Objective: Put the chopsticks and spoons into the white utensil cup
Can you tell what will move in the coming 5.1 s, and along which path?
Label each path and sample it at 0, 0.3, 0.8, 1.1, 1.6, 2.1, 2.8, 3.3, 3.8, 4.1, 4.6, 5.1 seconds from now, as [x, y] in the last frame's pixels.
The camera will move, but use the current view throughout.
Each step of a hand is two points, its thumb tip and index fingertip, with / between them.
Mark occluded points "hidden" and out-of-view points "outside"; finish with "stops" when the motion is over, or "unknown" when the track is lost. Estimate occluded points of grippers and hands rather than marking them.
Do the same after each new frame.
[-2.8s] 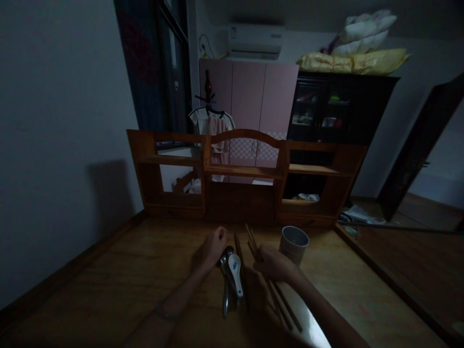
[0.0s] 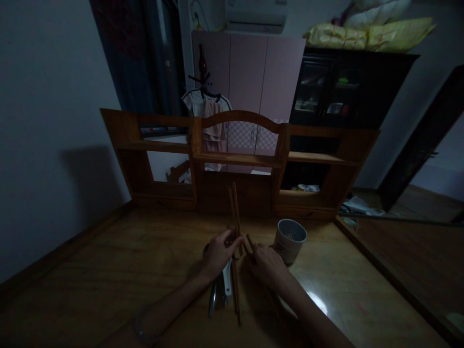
light wooden chopstick pair: [237, 217] [236, 218] [254, 231] [253, 230] [251, 228] [258, 232] [257, 232] [257, 231] [304, 191] [289, 213] stops
wooden chopstick: [234, 220] [233, 220] [248, 233] [249, 232] [246, 228] [252, 232] [235, 222] [240, 244] [241, 254] stops
left hand: [243, 238]/[241, 237] [243, 239]/[242, 236] [251, 251]/[255, 250] [251, 250]/[255, 248] [249, 249]/[252, 242] [251, 253]/[258, 249] [245, 241]/[247, 243] [244, 251]/[246, 251] [245, 249]/[246, 249] [243, 245]/[246, 248] stops
right hand: [255, 261]/[252, 255] [254, 238]/[255, 241] [260, 231]/[254, 226] [257, 234]/[253, 230] [261, 232]/[254, 223] [259, 235]/[255, 232] [258, 235]/[256, 236] [259, 232]/[258, 237] [304, 189]/[305, 193] [290, 208]/[292, 214] [285, 212]/[287, 218] [287, 214]/[286, 218]

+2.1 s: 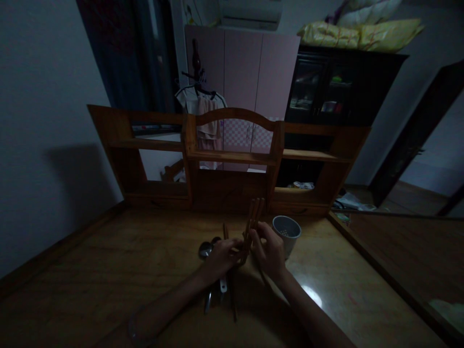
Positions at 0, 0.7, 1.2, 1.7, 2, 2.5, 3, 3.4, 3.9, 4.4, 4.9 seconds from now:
light wooden chopstick pair: [253, 229] [252, 229] [253, 228] [299, 188] [284, 210] [280, 209] [282, 209] stops
wooden chopstick: [247, 229] [231, 220] [236, 241] [237, 251] stops
left hand: [246, 250]/[253, 246] [240, 239]/[243, 240] [240, 248]/[242, 248] [241, 246]/[242, 246] [239, 243]/[242, 245] [238, 239]/[240, 244] [238, 239]/[239, 246] stops
right hand: [254, 232]/[250, 229] [253, 232]/[252, 233] [254, 229]/[254, 234] [298, 185]/[299, 190] [285, 205]/[287, 211] [280, 209]/[283, 215] [282, 210]/[281, 215] [284, 211]/[281, 217] stops

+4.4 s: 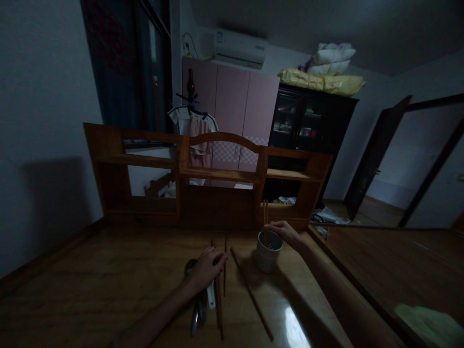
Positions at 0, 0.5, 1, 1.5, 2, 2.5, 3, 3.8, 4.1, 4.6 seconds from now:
right hand: [267, 226]/[265, 232] [269, 226]/[268, 233] [269, 225]/[267, 234] [268, 226]/[266, 233] [268, 228]/[264, 232] [267, 220]/[266, 218] [265, 223]/[268, 226] [264, 223]/[274, 227] [266, 212]/[271, 196] [265, 208]/[264, 200]

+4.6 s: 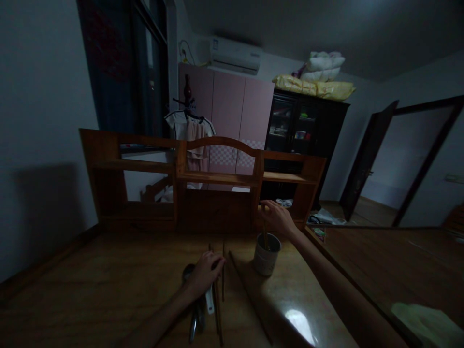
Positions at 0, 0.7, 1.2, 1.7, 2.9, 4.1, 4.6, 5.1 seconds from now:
wooden chopstick: [223, 271] [223, 271] [223, 271] [223, 271] [222, 236] [232, 244] stops
wooden chopstick: [250, 297] [250, 297] [250, 297] [250, 297] [233, 245] stops
left hand: [224, 259]/[224, 267] [224, 259]/[224, 266] [225, 260]/[226, 266] [232, 273]/[229, 263] [225, 252]/[226, 250] [231, 267]/[235, 263] [232, 268]/[232, 270] [235, 273]/[236, 271]
right hand: [262, 211]/[261, 203] [277, 215]/[277, 204] [271, 274]/[272, 236] [283, 251]/[295, 234] [233, 257]/[231, 249] [236, 256]/[233, 257] [233, 239]/[233, 235] [231, 248]/[235, 248]

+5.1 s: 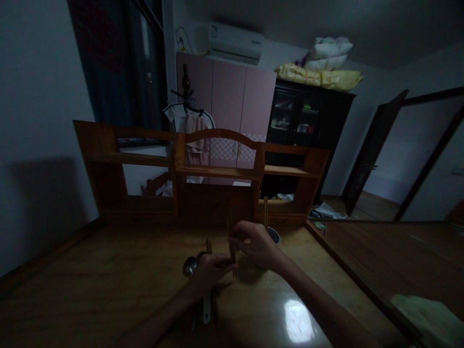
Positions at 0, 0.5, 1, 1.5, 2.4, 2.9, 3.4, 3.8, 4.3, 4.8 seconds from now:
wooden chopstick: [232, 240] [284, 208] [274, 220] stops
wooden chopstick: [233, 240] [286, 208] [276, 220] stops
dark wooden chopstick pair: [212, 285] [212, 285] [212, 285] [212, 285] [212, 285] [212, 285] [212, 285] [212, 285] [223, 283] [240, 266]
left hand: [235, 266]/[236, 264] [215, 242]/[222, 237] [215, 241]/[219, 233] [215, 242]/[221, 237] [214, 242]/[221, 235] [214, 242]/[222, 237] [202, 238]/[203, 239] [212, 250]/[207, 253] [214, 249]/[212, 250] [225, 231]/[222, 238]
right hand: [231, 242]/[235, 242] [285, 199]/[288, 203] [272, 217]/[277, 220] [270, 220]/[274, 223] [269, 220]/[272, 223] [268, 219]/[273, 224] [244, 245]/[240, 245] [228, 277]/[235, 285] [229, 268]/[238, 279] [231, 252]/[229, 260]

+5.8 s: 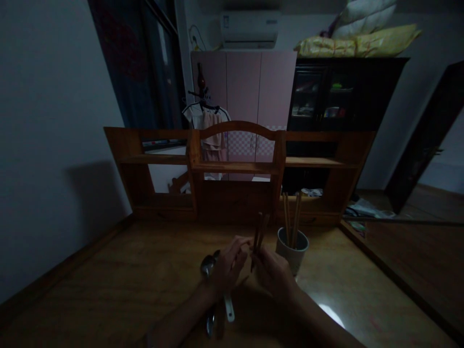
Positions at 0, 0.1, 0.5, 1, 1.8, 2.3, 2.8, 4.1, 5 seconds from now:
dark wooden chopstick pair: [257, 242] [254, 245] [253, 244] [255, 237] [246, 230] [245, 231] [245, 231] [242, 231] [231, 234]
left hand: [245, 252]/[253, 241] [250, 257]/[257, 244] [254, 255]/[261, 246] [255, 252]/[259, 244] [249, 245]/[252, 242] [247, 243]/[250, 241] [248, 245]/[250, 243] [249, 245]/[250, 245] [240, 238]/[241, 240]
right hand: [256, 259]/[252, 257] [255, 261]/[249, 256] [253, 261]/[246, 252] [253, 257]/[248, 255] [256, 256]/[249, 255] [259, 258]/[253, 251] [260, 261]/[254, 251] [255, 266]/[252, 268] [255, 257]/[251, 256]

